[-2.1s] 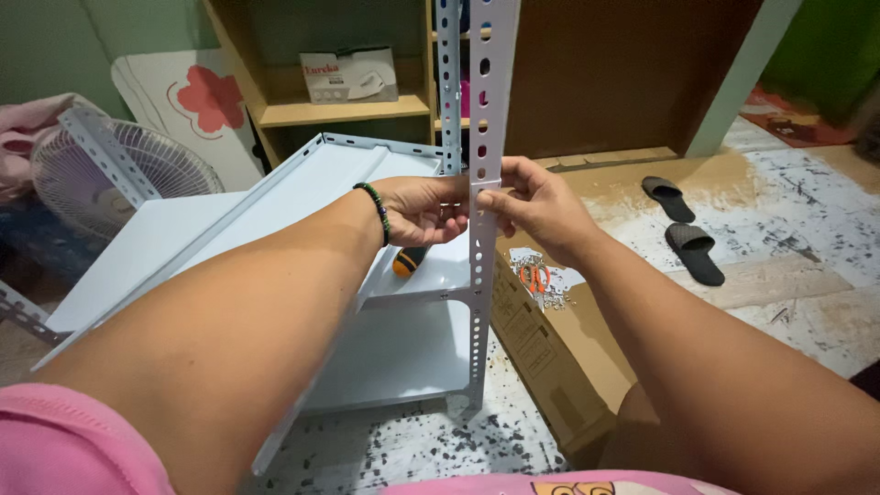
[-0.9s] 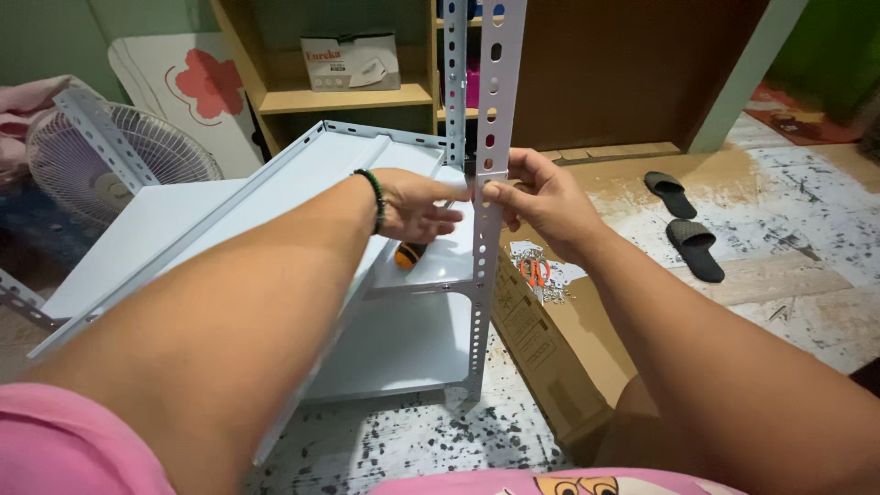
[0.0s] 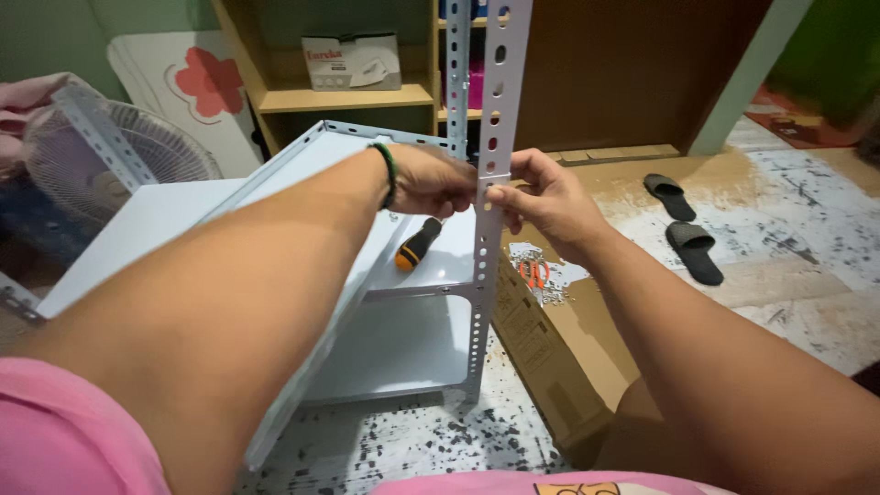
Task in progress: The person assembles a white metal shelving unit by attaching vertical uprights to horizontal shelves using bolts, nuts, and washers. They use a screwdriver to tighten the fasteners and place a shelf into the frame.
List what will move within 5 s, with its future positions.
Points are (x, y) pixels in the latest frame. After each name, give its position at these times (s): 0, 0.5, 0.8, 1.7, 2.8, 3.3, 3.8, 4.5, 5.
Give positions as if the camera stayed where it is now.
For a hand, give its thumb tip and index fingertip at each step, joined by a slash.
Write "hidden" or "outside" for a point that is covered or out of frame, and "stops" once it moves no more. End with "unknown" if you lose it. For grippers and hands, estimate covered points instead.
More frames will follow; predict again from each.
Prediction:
small silver bolt: hidden (396, 204) (396, 204) hidden (435, 246) (444, 253) (461, 250) (485, 236) (487, 234)
left hand: (489, 183)/(483, 193) (429, 130)/(438, 123) (380, 212)/(395, 191) (393, 180)/(396, 173) (428, 236)/(435, 235) (439, 244)/(446, 250) (457, 243)/(460, 251) (463, 221)/(470, 219) (470, 232)/(478, 229)
right hand: (496, 192)/(497, 172) (490, 210)/(490, 181) (488, 216)/(489, 192) (493, 214)/(503, 203) (440, 240)/(439, 236) (451, 249)/(439, 241) (464, 252)/(465, 246) (490, 242)/(493, 235) (488, 237)/(503, 184)

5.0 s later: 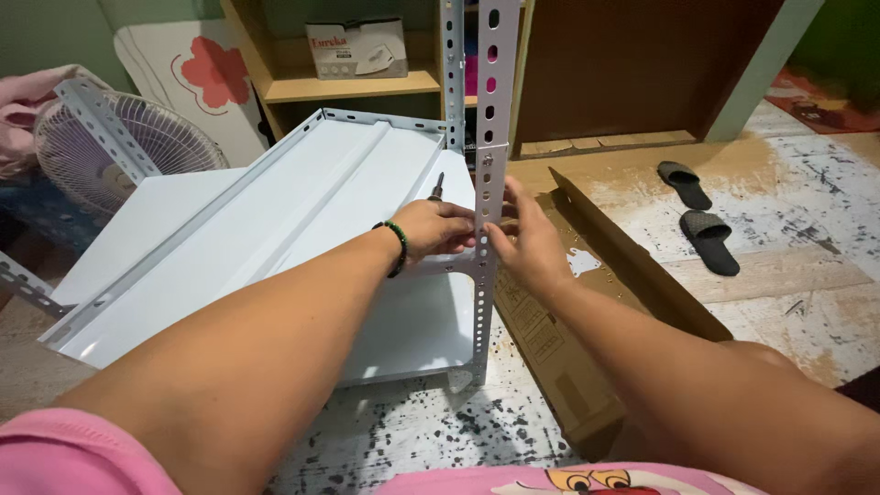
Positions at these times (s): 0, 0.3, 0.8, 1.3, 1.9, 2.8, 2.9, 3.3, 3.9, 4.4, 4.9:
left hand: (469, 225)/(478, 222) (472, 228)/(481, 228) (473, 232)/(480, 229) (478, 239)/(480, 219) (480, 237)/(482, 245) (485, 236)/(488, 235) (481, 233)/(485, 232) (477, 243)/(475, 253) (466, 242)/(471, 240) (411, 231)/(421, 204) (433, 200)/(419, 190)
right hand: (487, 231)/(502, 177) (488, 241)/(501, 177) (493, 241)/(495, 211) (489, 242)/(492, 211) (490, 245)/(491, 212) (489, 243)/(491, 210) (489, 244)/(490, 211) (487, 244)/(488, 210) (487, 244)/(487, 213) (489, 243)/(491, 210) (482, 225)/(478, 215)

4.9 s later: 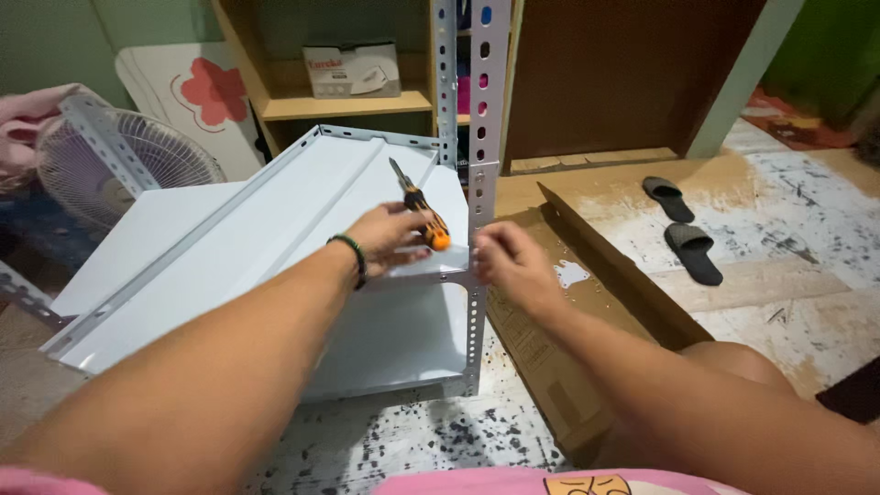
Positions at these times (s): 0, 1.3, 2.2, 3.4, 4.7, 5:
black and orange screwdriver: (421, 210) (500, 226) (507, 243) (473, 189) (495, 198) (499, 197)
white metal shelving unit: (413, 285) (413, 285) (406, 240) (395, 214) (402, 243) (402, 243)
white metal shelf panel: (267, 252) (267, 252) (309, 149) (266, 163) (299, 182) (299, 182)
left hand: (431, 217)/(418, 207) (474, 140)/(477, 144) (462, 111)/(458, 110) (447, 104)/(446, 104) (450, 126)/(450, 138) (447, 125)/(450, 132)
right hand: (478, 241)/(475, 231) (503, 242)/(510, 240) (500, 219)/(494, 222) (469, 184)/(474, 188) (488, 213)/(498, 211) (492, 211)/(503, 210)

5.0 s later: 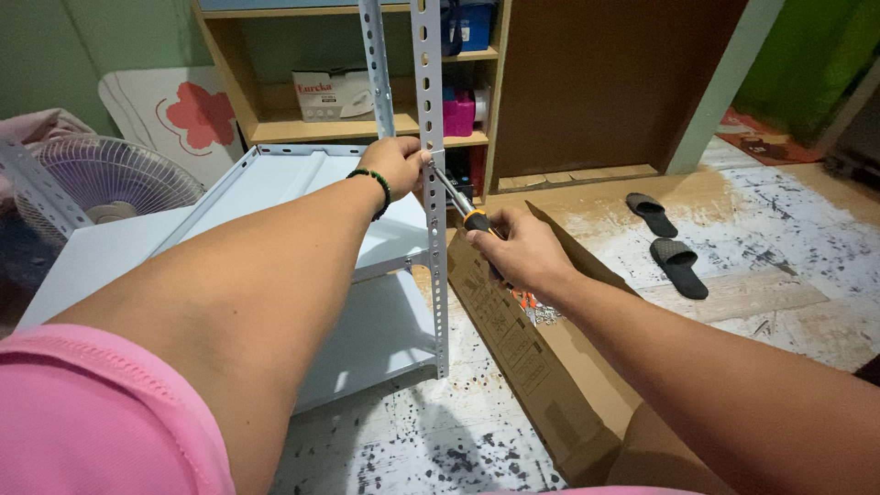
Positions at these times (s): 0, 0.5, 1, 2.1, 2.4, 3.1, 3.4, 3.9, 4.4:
black and orange screwdriver: (474, 220) (480, 215) (483, 222) (475, 232) (470, 243) (481, 221) (467, 232) (467, 236) (464, 243)
left hand: (427, 154)/(430, 161) (428, 158)/(430, 160) (427, 154)/(427, 159) (424, 153)/(424, 150) (421, 155)/(423, 163) (420, 161)/(425, 161) (408, 139)/(420, 159) (428, 152)/(425, 163) (424, 154)/(423, 167)
right hand: (472, 236)/(483, 235) (476, 192)/(457, 216) (479, 186)/(459, 213) (467, 202)/(436, 230) (444, 219)/(459, 242) (474, 187)/(448, 213) (457, 200)/(449, 230) (466, 202)/(429, 219) (462, 207)/(437, 238)

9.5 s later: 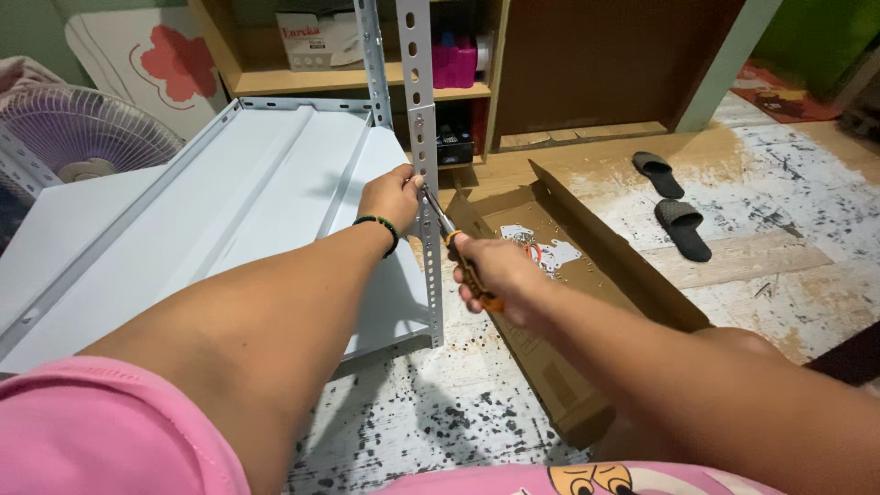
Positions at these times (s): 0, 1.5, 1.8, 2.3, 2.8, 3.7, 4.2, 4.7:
black and orange screwdriver: (461, 257) (459, 166) (449, 203) (459, 214) (451, 262) (442, 208) (450, 205) (455, 191)
white metal shelving unit: (381, 238) (360, 268) (347, 266) (349, 257) (357, 264) (349, 264) stops
white metal shelf panel: (227, 220) (231, 217) (224, 218) (249, 206) (289, 188) (235, 189) stops
left hand: (418, 180)/(417, 177) (427, 240)/(410, 265) (348, 256)/(353, 267) (354, 247)/(363, 268) (322, 240)/(333, 257) (303, 159)/(339, 166) (349, 111)/(351, 134) (356, 119)/(351, 136)
right hand: (461, 237)/(453, 260) (430, 136)/(431, 145) (424, 179)/(417, 194) (439, 194)/(434, 202) (439, 241)/(439, 241) (441, 233)/(449, 222) (459, 232)/(466, 217) (465, 221)/(470, 202)

